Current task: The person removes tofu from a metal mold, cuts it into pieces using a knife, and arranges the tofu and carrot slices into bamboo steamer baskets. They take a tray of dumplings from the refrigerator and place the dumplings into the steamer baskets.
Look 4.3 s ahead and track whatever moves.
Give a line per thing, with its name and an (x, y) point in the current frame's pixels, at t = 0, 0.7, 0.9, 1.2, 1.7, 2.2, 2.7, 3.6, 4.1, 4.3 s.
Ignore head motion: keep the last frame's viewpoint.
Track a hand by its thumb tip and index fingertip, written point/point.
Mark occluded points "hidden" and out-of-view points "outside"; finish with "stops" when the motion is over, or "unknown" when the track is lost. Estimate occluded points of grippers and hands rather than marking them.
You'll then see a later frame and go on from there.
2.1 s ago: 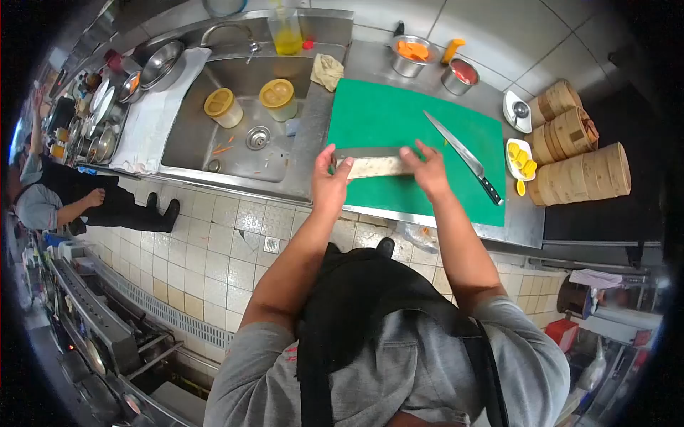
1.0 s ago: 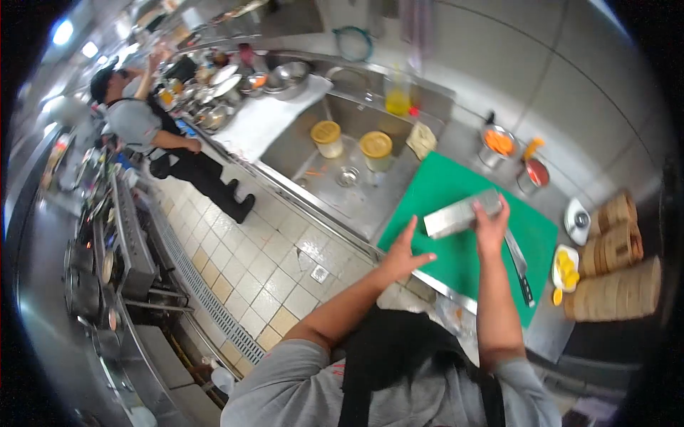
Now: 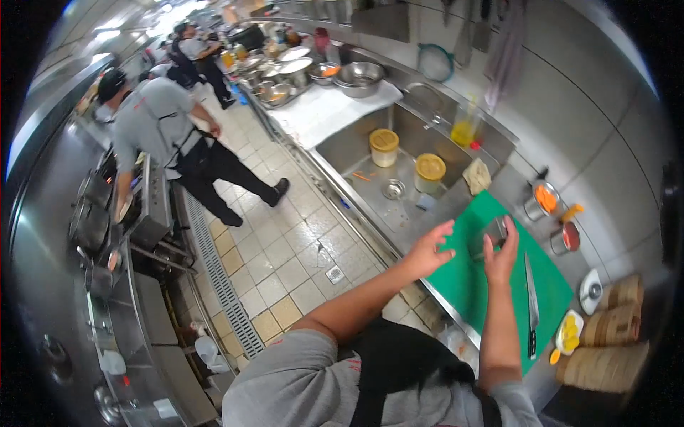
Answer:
rectangular metal mold: (488, 238) (487, 223) (487, 222) (490, 221) (497, 227) (502, 230) (496, 246) (537, 234) (523, 244) (509, 262)
white tofu block: hidden (485, 238) (484, 238) (485, 235) (493, 238) (494, 243) (496, 254) (538, 250) hidden hidden
long knife with black handle: (532, 305) (535, 298) (534, 301) (533, 314) (545, 293) (545, 287) (545, 289) (558, 305) (541, 315) (538, 309)
left hand: (452, 255)/(450, 221) (499, 220)/(490, 200) (498, 216)/(490, 199) (502, 212)/(490, 198) (514, 217)/(501, 203) (516, 224)/(507, 209) (496, 264)/(500, 243) (520, 254)/(543, 222) (503, 251)/(532, 225) (489, 265)/(518, 245)
right hand: (487, 239)/(506, 218) (524, 333)/(539, 323) (523, 334)/(535, 321) (522, 339)/(527, 330) (538, 335)/(543, 322) (536, 326)/(543, 312) (542, 327)/(546, 314) (549, 351)/(555, 336) (532, 347)/(538, 338) (530, 336)/(537, 328)

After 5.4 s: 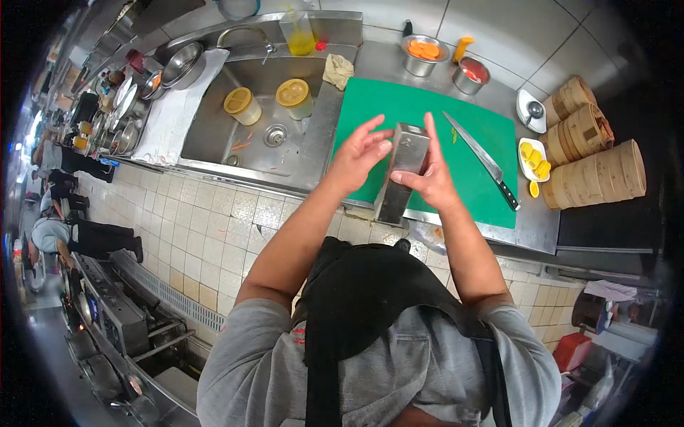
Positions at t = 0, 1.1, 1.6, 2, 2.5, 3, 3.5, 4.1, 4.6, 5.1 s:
rectangular metal mold: (402, 173) (346, 60) (366, 87) (342, 130) (336, 113) (359, 40) (361, 86) (371, 119) (378, 80) (369, 85)
white tofu block: hidden hidden hidden (341, 117) (348, 114) hidden hidden (370, 129) (389, 82) (382, 92)
right hand: (394, 176)/(430, 117) (340, 65)/(349, 37) (371, 80)/(394, 55) (365, 126)/(396, 95) (340, 140)/(357, 81) (360, 46)/(371, 16) (361, 87)/(371, 59) (394, 124)/(418, 113) (373, 84)/(397, 47) (366, 94)/(378, 62)

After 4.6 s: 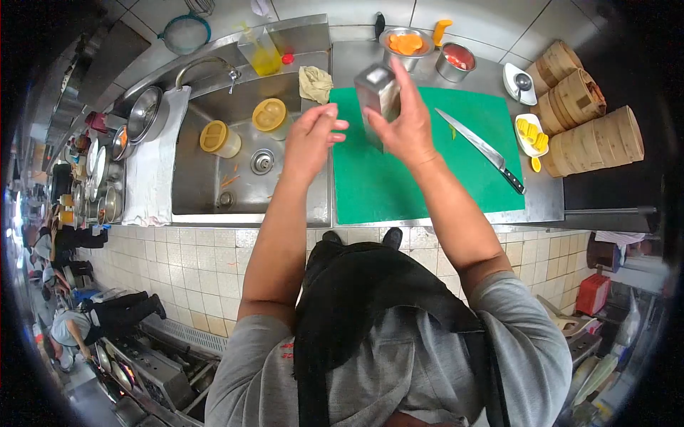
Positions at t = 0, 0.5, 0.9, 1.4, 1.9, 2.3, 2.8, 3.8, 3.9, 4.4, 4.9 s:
rectangular metal mold: (377, 104) (361, 104) (365, 97) (367, 93) (369, 95) (371, 96) (377, 96) (402, 110) (405, 109) (400, 117) (424, 151)
white tofu block: (390, 105) (378, 110) (371, 114) (374, 111) (374, 111) (374, 112) (379, 114) (403, 128) (406, 129) (407, 133) (407, 143)
long knife with black handle: (482, 148) (482, 148) (482, 148) (480, 151) (457, 149) (452, 147) (443, 140) (468, 169) (468, 170) (488, 166) (483, 158)
left hand: (334, 110)/(337, 109) (349, 124)/(332, 100) (377, 96)/(356, 69) (376, 91)/(353, 69) (379, 92)/(356, 72) (378, 94)/(356, 75) (386, 98)/(363, 76) (379, 124)/(398, 97) (381, 123)/(399, 96) (382, 135)/(388, 109) (402, 168)/(408, 139)
right hand: (371, 108)/(393, 62) (359, 114)/(367, 76) (484, 159)/(488, 137) (497, 192)/(499, 174) (493, 204)/(493, 186) (489, 205)/(488, 185) (474, 192)/(473, 172) (499, 218)/(499, 198) (496, 220)/(497, 200) (505, 209)/(506, 193) (435, 169)/(445, 123)

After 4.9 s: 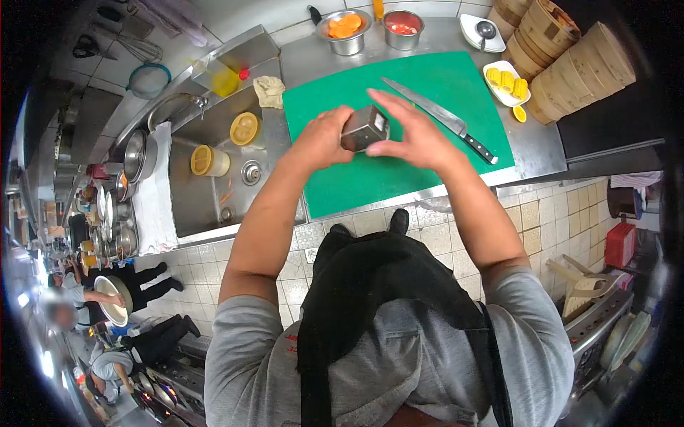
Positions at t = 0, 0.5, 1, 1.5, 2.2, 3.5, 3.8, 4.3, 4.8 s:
rectangular metal mold: (363, 129) (324, 138) (344, 137) (318, 140) (316, 144) (328, 131) (336, 140) (332, 158) (319, 131)
white tofu block: (350, 126) (348, 138) (346, 150) (334, 154) (315, 161) hidden hidden hidden hidden
left hand: (351, 152)/(350, 121) (329, 163)/(314, 113) (311, 135)/(323, 132) (278, 133)/(290, 128) (283, 139)/(294, 133) (272, 119)/(281, 115) (284, 128)/(298, 125) (311, 150)/(307, 136) (304, 169)/(290, 151)
right hand: (374, 145)/(373, 96) (337, 145)/(321, 111) (341, 121)/(349, 100) (325, 142)/(320, 118) (323, 141)/(324, 119) (375, 95)/(372, 96) (371, 107)/(376, 109) (328, 139)/(334, 115) (330, 135)/(319, 110)

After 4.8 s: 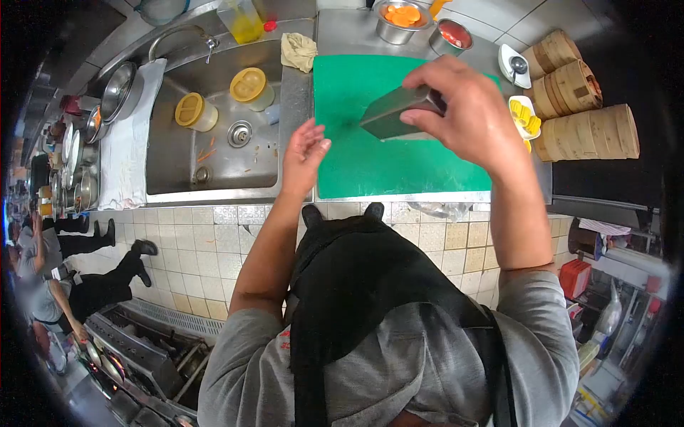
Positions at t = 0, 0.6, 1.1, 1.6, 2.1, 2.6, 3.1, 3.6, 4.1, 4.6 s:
rectangular metal mold: (401, 113) (369, 105) (389, 118) (390, 122) (382, 121) (376, 117) (384, 122) (382, 120) (388, 110) (457, 109)
left hand: (329, 144)/(315, 121) (315, 148)/(301, 127) (352, 116)/(334, 99) (350, 105)/(347, 96) (340, 106)/(344, 99) (331, 104)/(335, 100) (334, 100)/(339, 97) (330, 98)/(336, 94) (331, 87)/(338, 81) (392, 160)/(415, 127)
right hand: (410, 122)/(411, 92) (385, 106)/(385, 87) (406, 140)/(409, 116) (407, 144)/(416, 124) (396, 142)/(401, 120) (388, 135)/(391, 114) (400, 144)/(408, 126) (399, 142)/(408, 123) (416, 122)/(425, 108) (492, 121)/(479, 120)

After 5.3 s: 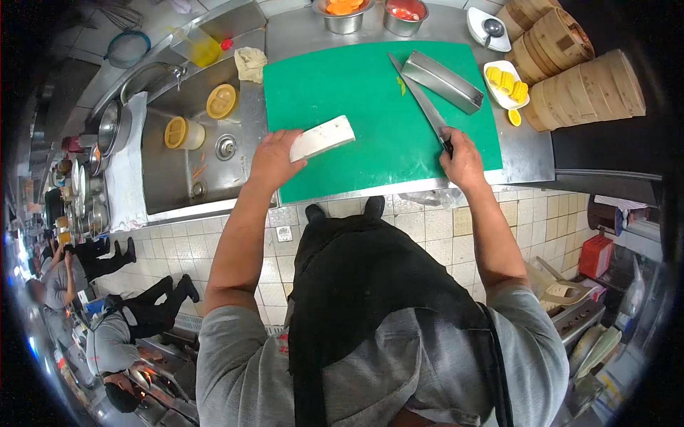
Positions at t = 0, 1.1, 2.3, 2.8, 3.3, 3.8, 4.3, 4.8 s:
long knife with black handle: (426, 108) (316, 178) (327, 180) (342, 170) (348, 168) (355, 177) (336, 174) (339, 178)
left hand: (302, 161)/(299, 131) (288, 135)/(294, 112) (299, 137)/(300, 120) (315, 131)/(318, 101) (320, 131)/(326, 109) (325, 140)/(327, 113) (306, 139)/(312, 116) (316, 143)/(315, 122)
right hand: (448, 153)/(446, 131) (340, 235)/(335, 204) (346, 228)/(341, 196) (364, 228)/(359, 196) (369, 225)/(363, 194) (367, 226)/(370, 191) (359, 234)/(355, 199) (358, 229)/(352, 195)

